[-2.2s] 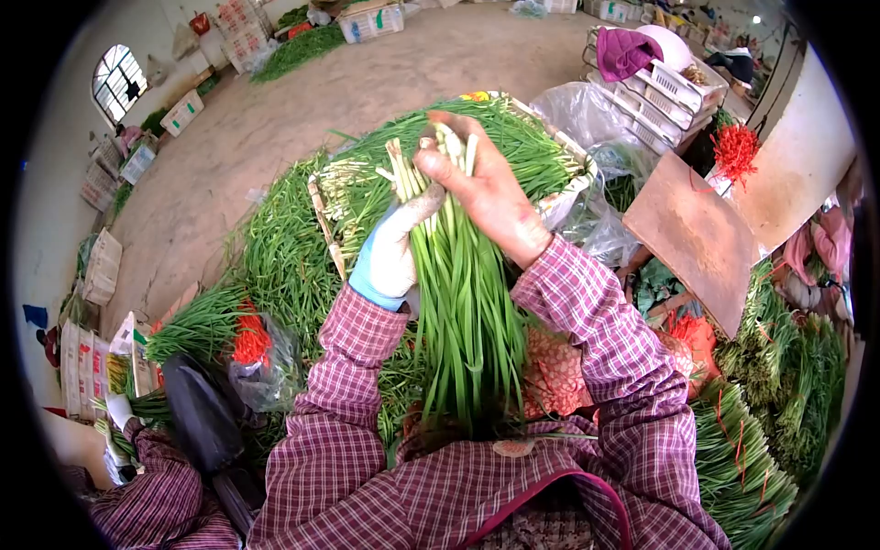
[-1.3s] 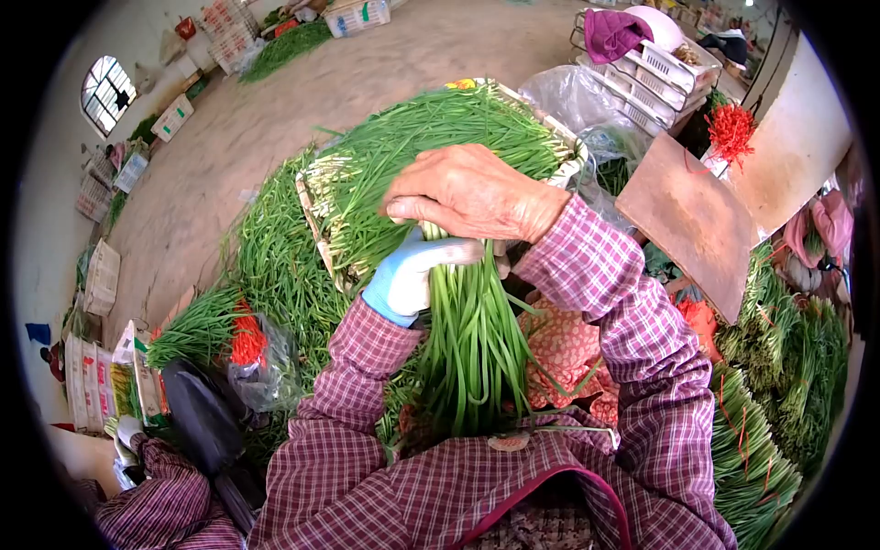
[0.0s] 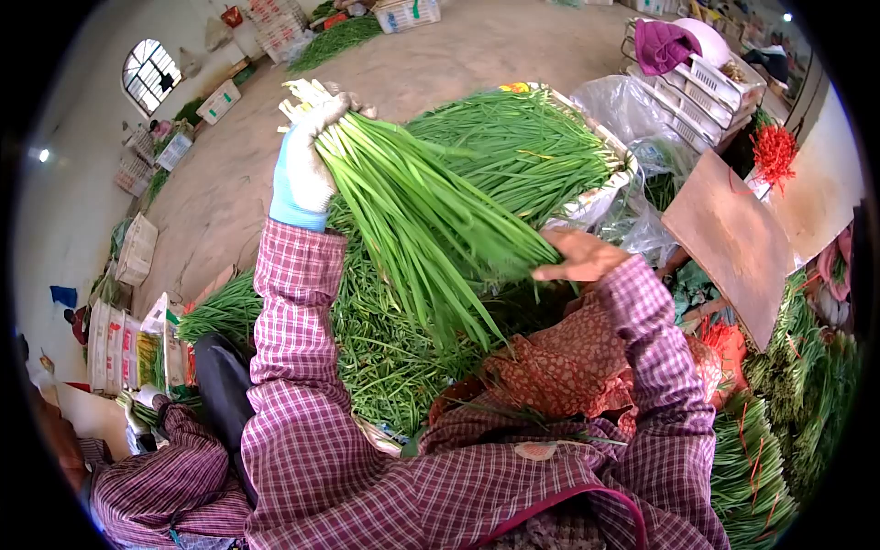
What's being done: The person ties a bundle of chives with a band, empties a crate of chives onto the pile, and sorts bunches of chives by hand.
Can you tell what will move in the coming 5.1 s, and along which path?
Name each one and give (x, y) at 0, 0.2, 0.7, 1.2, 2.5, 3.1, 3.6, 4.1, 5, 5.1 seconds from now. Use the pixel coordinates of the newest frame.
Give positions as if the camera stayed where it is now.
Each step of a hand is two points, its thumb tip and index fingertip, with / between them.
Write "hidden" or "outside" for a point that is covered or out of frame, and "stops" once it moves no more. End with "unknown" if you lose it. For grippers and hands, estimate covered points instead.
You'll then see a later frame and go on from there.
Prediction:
bunch of green chives: (406, 199) (405, 201) (435, 218) (424, 230) (463, 240) (479, 266) (454, 273) (480, 271) (474, 271) (472, 271)
left hand: (334, 104)/(336, 90) (359, 106)/(370, 91) (409, 117)/(425, 106) (365, 125)/(367, 101) (568, 297)/(569, 296) (581, 337)/(588, 325) (586, 351)/(598, 330) (562, 307)/(569, 307) (579, 349)/(591, 336) (578, 349)/(590, 337)
right hand: (534, 268)/(534, 229) (541, 195)/(533, 157) (485, 119)/(498, 114) (466, 194)/(473, 172) (609, 261)/(611, 246) (525, 241)/(525, 238) (440, 213)/(444, 207) (457, 144)/(461, 143) (520, 312)/(527, 303) (524, 316)/(530, 308)

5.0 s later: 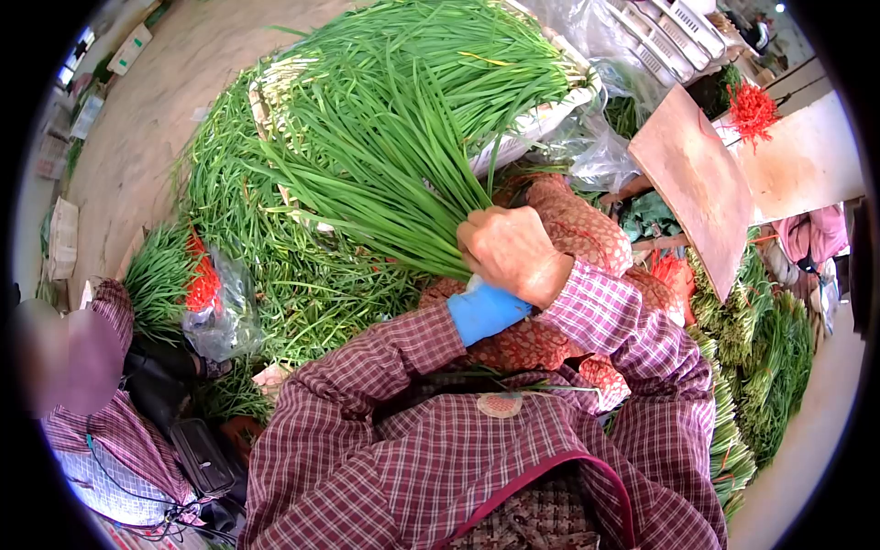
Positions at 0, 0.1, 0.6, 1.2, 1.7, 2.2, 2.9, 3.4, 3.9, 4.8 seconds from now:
bunch of green chives: (406, 199) (403, 200) (383, 84) (285, 15) (319, 29) (316, 58) (305, 104) (309, 105) (319, 134) (305, 128)
left hand: (536, 289)/(550, 274) (535, 290)/(549, 276) (484, 93)/(483, 13) unknown
right hand: (469, 253)/(478, 241) (475, 259)/(481, 248) (607, 80)/(588, 68) (709, 64)/(679, 33) (501, 73)/(519, 40) (471, 38)/(489, 24) (647, 122)/(592, 103) (483, 278)/(479, 259) (439, 188)/(440, 156) (374, 212)/(386, 122)

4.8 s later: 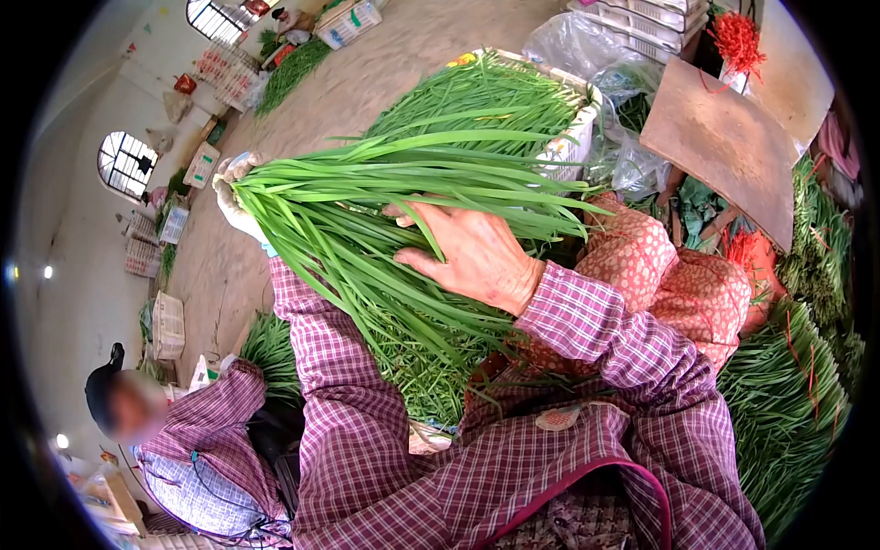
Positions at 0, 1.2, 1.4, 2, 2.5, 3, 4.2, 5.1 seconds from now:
bunch of green chives: (364, 220) (354, 233) (354, 230) (357, 229) (367, 229) (364, 215) (371, 227) (392, 208)
left hand: (214, 183)/(226, 176) (221, 196)/(221, 181) (222, 195)/(221, 179) (228, 191)/(231, 172) (237, 176)/(243, 158) (197, 197)/(213, 192) (202, 205)/(208, 204) (208, 167)/(220, 172)
right hand: (410, 257)/(402, 207) (405, 257)/(392, 241) (400, 255)/(398, 233) (404, 235)/(405, 228) (400, 236)/(416, 232) (506, 288)/(511, 282) (519, 322)/(539, 307) (571, 218)/(573, 204)

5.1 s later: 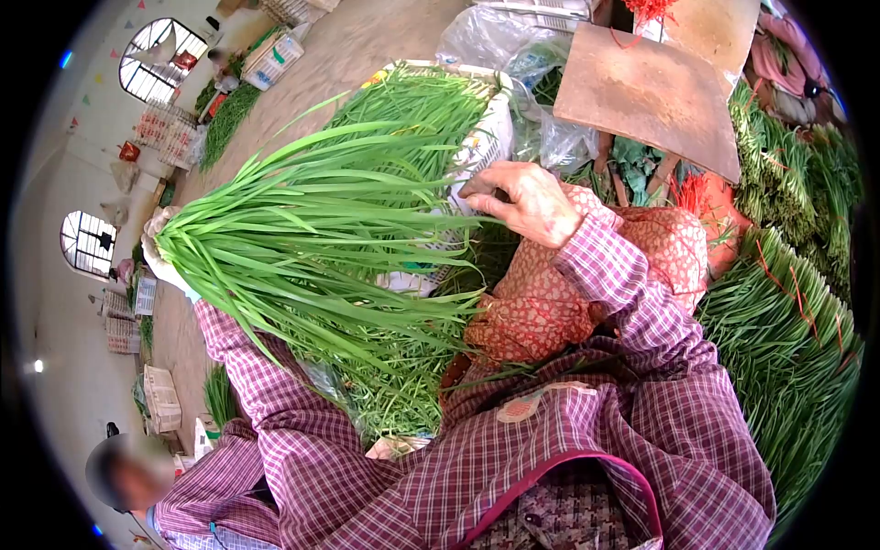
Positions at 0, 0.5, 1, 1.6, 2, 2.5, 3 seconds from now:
left hand: (146, 234)/(157, 236) (150, 230)/(159, 231) (157, 232)/(167, 225) (157, 234)/(171, 216) (157, 233)/(171, 218) (161, 233)/(173, 218) (166, 228)/(174, 225)
right hand: (474, 204)/(475, 190) (454, 186)/(455, 181) (471, 227)/(478, 212) (466, 247)/(471, 261) (427, 285)/(422, 269) (419, 293)/(415, 268) (451, 201)/(445, 217)

